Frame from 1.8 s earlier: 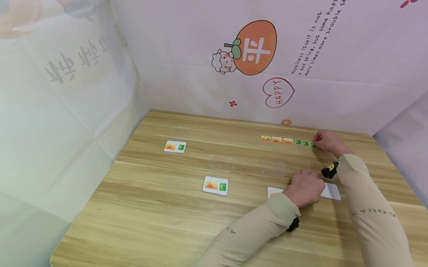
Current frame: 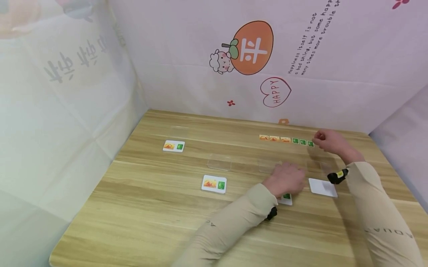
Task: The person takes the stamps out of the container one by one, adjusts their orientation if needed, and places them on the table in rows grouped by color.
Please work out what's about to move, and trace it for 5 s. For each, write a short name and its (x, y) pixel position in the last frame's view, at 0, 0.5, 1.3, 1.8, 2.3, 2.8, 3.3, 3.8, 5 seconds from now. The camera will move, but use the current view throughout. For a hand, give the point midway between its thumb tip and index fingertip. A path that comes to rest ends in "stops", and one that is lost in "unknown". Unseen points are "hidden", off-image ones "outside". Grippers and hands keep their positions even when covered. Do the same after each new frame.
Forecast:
left hand: (308, 182) (303, 180) (293, 177) (287, 176) (281, 172) (274, 175) (272, 176) (268, 180) (273, 190)
right hand: (317, 140) (316, 142) (309, 148) (303, 150) (298, 154) (294, 161) (291, 167) (287, 174) (282, 188)

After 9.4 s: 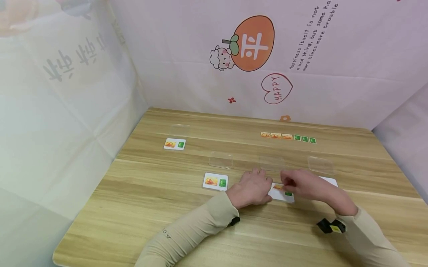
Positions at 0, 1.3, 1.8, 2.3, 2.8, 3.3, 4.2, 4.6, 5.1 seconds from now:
orange stamp: (280, 188) (277, 180) (277, 176) (276, 171) (274, 165) (272, 158) (270, 151) (267, 147) (265, 144)
right hand: (289, 188) (286, 182) (285, 177) (284, 172) (282, 165) (279, 158) (277, 148) (274, 146) (271, 142)

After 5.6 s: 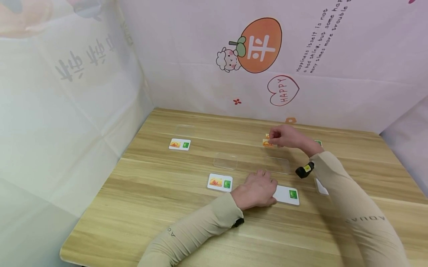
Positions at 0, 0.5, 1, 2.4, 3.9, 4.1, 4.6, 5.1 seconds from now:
orange stamp: (268, 143) (267, 140) (265, 139) (261, 136) stops
right hand: (274, 142) (274, 139) (271, 137) (266, 133) stops

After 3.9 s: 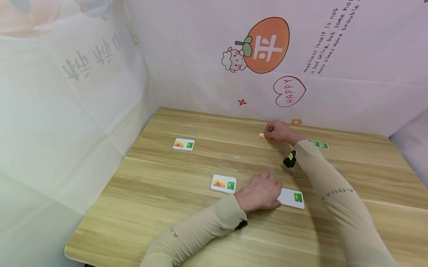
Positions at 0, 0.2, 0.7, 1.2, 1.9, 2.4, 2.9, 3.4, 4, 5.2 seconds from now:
right hand: (270, 135) (269, 135) (270, 135) (272, 134) (275, 135) (276, 136) (280, 141) (285, 146) (288, 153) (296, 167)

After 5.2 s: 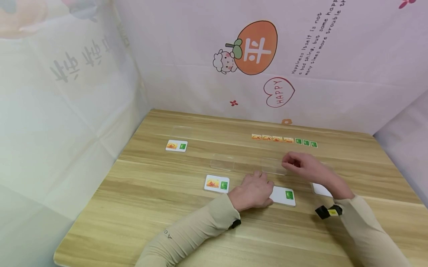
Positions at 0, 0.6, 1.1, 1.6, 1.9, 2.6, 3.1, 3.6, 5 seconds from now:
right hand: (287, 165) (288, 173) (290, 180) (291, 187) (291, 189) (292, 196) (292, 196) (294, 195) (296, 190)

